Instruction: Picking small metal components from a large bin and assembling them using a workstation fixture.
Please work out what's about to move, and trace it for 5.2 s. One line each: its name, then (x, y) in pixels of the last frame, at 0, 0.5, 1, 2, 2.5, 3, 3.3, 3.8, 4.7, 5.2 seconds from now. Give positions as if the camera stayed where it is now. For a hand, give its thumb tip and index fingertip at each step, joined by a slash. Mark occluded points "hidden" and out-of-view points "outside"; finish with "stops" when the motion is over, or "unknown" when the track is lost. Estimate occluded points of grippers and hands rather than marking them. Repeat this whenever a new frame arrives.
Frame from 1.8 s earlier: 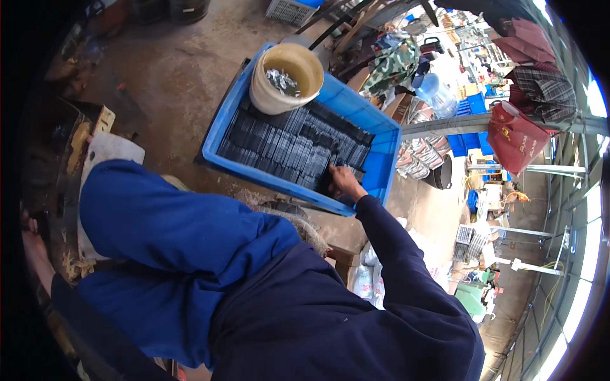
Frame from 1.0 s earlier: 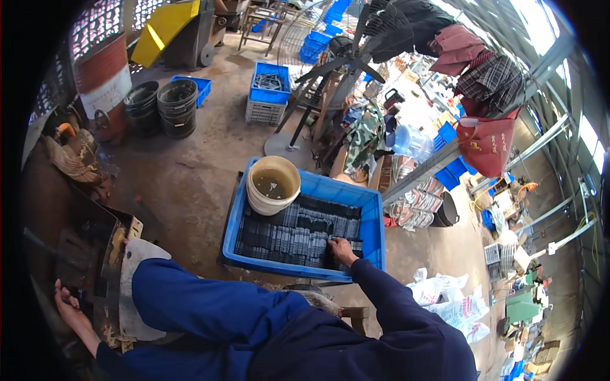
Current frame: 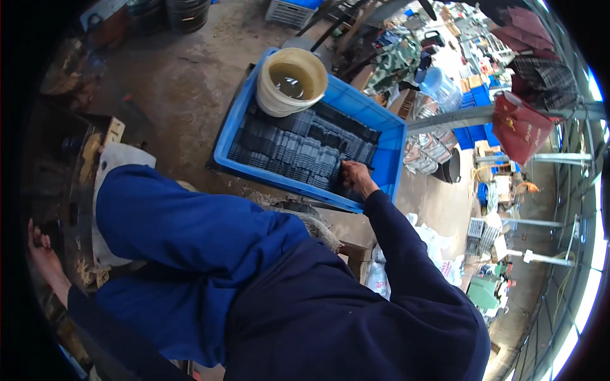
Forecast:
serrated steel plier half: hidden hidden hidden hidden hidden hidden hidden (38, 223) (38, 203) (38, 197)
right hand: (343, 161)/(345, 166) (309, 89)/(302, 90) unknown

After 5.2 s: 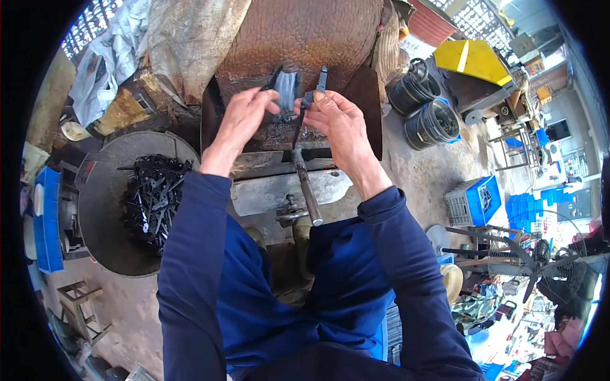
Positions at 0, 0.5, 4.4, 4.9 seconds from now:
hinged metal clamp fixture with lever handle: (296, 154) (296, 154) (301, 79) (304, 75)
serrated steel plier half: (311, 97) (319, 109) hidden hidden
blue-gray steel plier half: (273, 80) (281, 112) (244, 72) (244, 72)
left hand: (272, 94)/(278, 99) (265, 115)/(273, 112) (144, 189)/(146, 185) (148, 212)/(145, 213)
right hand: (318, 94)/(312, 96) (328, 106)/(317, 107) (305, 32)/(312, 32) (304, 34)/(312, 35)

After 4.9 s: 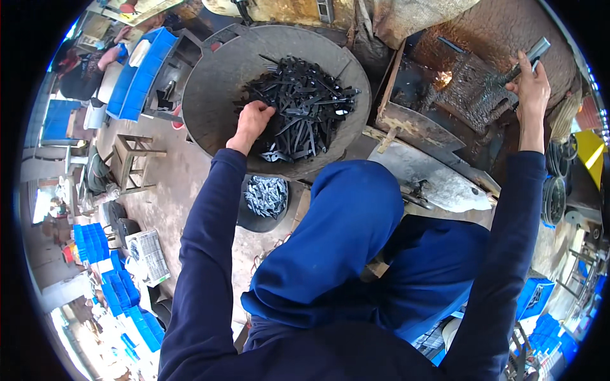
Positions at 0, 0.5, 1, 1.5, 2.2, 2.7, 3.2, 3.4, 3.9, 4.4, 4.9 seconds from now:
hinged metal clamp fixture with lever handle: (496, 86) (496, 86) (497, 85) (498, 84) (506, 97) (502, 87) (499, 98) (508, 141) (489, 176) (502, 171) (502, 171)
serrated steel plier half: hidden hidden hidden hidden hidden hidden hidden hidden (471, 189) (514, 150) (547, 149)
blue-gray steel plier half: (453, 46) (453, 46) (453, 46) (453, 46) (453, 46) hidden hidden hidden hidden (466, 92) (531, 109)
black steel plier half: hidden hidden hidden hidden (346, 63) (487, 17) hidden hidden hidden hidden (523, 87)
black steel plier half: hidden hidden hidden hidden (320, 56) (470, 9) hidden hidden hidden hidden (525, 92)
left hand: (272, 111)/(267, 110) (290, 113)/(292, 97) (300, 123)/(302, 113) (328, 128)/(319, 114) (322, 75)/(331, 76) (488, 28)/(489, 30) (479, 37)/(475, 49) (484, 42)/(475, 52) (459, 71)/(451, 71) (454, 88)/(450, 82) (519, 108)/(521, 113)
right hand: (519, 54)/(520, 57) (519, 55)/(521, 56) (518, 53)/(517, 53) (517, 52)/(515, 52) (530, 62)/(522, 54) (513, 50)/(513, 52) (521, 65)/(518, 67) (514, 115)/(511, 109) (475, 188)/(469, 170) (509, 161)/(510, 145) (542, 157)/(545, 133)

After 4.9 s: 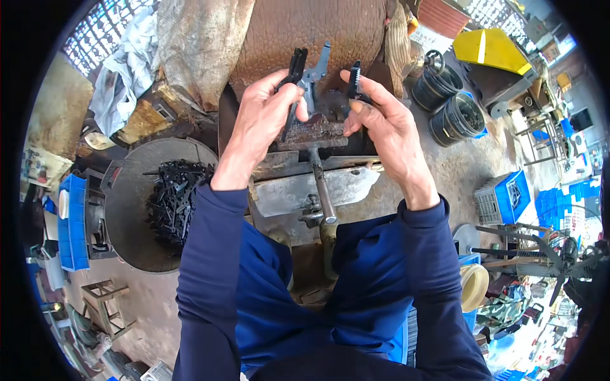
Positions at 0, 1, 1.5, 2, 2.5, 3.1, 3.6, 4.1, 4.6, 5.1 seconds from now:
serrated steel plier half: (356, 91) (364, 80) (372, 81) (376, 86) (377, 89) (372, 90) (371, 89) (350, 82) (335, 57) (323, 49)
blue-gray steel plier half: (313, 78) (336, 75) (347, 81) (344, 82) (345, 86) (339, 87) (335, 87) (331, 62) (316, 51) (306, 40)
black steel plier half: (294, 69) (315, 91) (347, 106) (347, 106) (348, 108) (344, 104) (340, 103) (316, 79) (271, 48) (251, 51)
black steel plier half: (298, 71) (313, 95) (348, 109) (347, 110) (348, 112) (344, 107) (341, 105) (321, 80) (281, 46) (266, 45)
left hand: (299, 89)/(311, 89) (320, 97)/(322, 80) (325, 117)/(333, 82) (327, 119)/(333, 85) (327, 123)/(334, 88) (325, 120)/(327, 89) (330, 116)/(325, 89) (336, 87)/(337, 88) (306, 55)/(311, 69) (291, 50)/(302, 65)
right hand: (353, 104)/(346, 81) (373, 92)/(364, 75) (381, 93)/(375, 76) (384, 95)/(377, 79) (380, 97)/(379, 81) (379, 95)/(380, 84) (380, 94)/(377, 84) (352, 95)/(352, 83) (339, 98)/(338, 93) (322, 94)/(317, 96)

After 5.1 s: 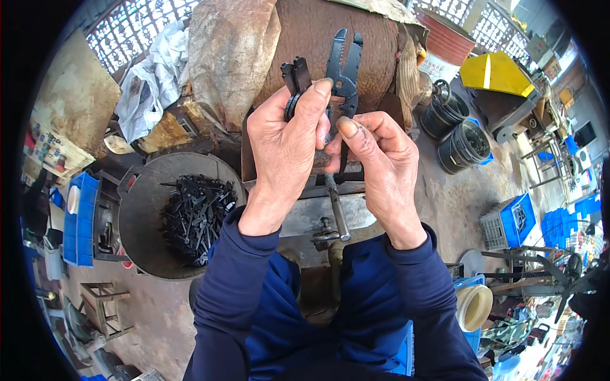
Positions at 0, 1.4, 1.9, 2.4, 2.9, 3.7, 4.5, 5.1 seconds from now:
serrated steel plier half: (349, 88) (379, 102) (363, 101) (376, 111) (401, 145) (364, 161) (367, 154) (357, 138)
blue-gray steel plier half: (335, 78) (337, 92) (337, 107) (372, 113) (398, 149) (365, 164) (367, 157) (354, 142)
black steel plier half: (290, 84) (306, 90) (356, 127) (363, 141) (297, 116) (312, 143) (274, 100) (274, 100)
black steel plier half: (302, 80) (298, 95) (348, 127) (358, 135) (294, 118) (303, 137) (305, 111) (343, 160)
left hand: (324, 87)/(331, 100) (326, 99)/(341, 96) (348, 122)/(349, 114) (358, 134)/(361, 117) (291, 125)/(292, 130) (294, 144)/(301, 140) (307, 124)/(312, 122) (345, 168)/(342, 158)
right hand: (348, 126)/(342, 127) (368, 119)/(371, 92) (355, 108)/(339, 102) (372, 111)/(350, 108) (405, 125)/(389, 118) (355, 164)/(351, 143) (360, 156)/(353, 136) (353, 142)/(349, 133)

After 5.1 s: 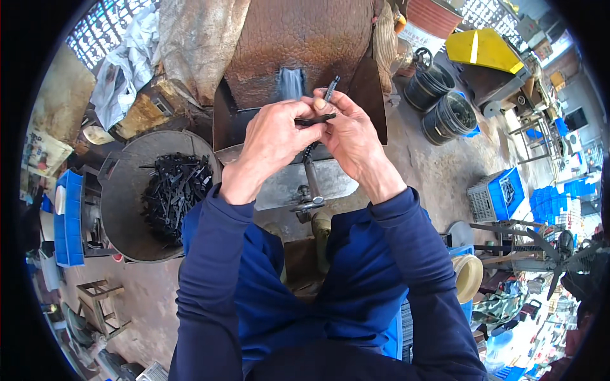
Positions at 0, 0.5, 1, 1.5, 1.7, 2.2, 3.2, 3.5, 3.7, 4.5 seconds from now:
hinged metal clamp fixture with lever handle: (308, 160) (308, 160) (296, 141) (302, 122) (299, 89) (297, 70) (296, 68) stops
serrated steel plier half: (327, 97) (340, 96) (335, 83) (330, 71) (328, 66) (317, 33) (314, 30) stops
blue-gray steel plier half: (324, 101) (300, 83) (276, 66) (236, 56) (230, 59) (232, 63) (222, 66) stops
black steel plier half: (313, 120) (274, 80) (251, 74) (213, 71) (208, 73) (208, 75) (203, 76) (208, 78) stops
left hand: (315, 128)/(312, 118) (303, 93)/(307, 94) (271, 75)/(284, 77) (231, 64)/(247, 61) (225, 68)/(242, 64) (219, 72)/(242, 72) (219, 73)/(239, 78) (227, 72)/(240, 73) (226, 72)/(238, 72) (224, 68)/(241, 67)
right hand: (322, 101)/(318, 93) (345, 95)/(336, 88) (323, 178)/(306, 169) (308, 126)/(308, 110) (303, 68)/(308, 62) (297, 33)/(304, 38) (295, 33)/(301, 35) stops

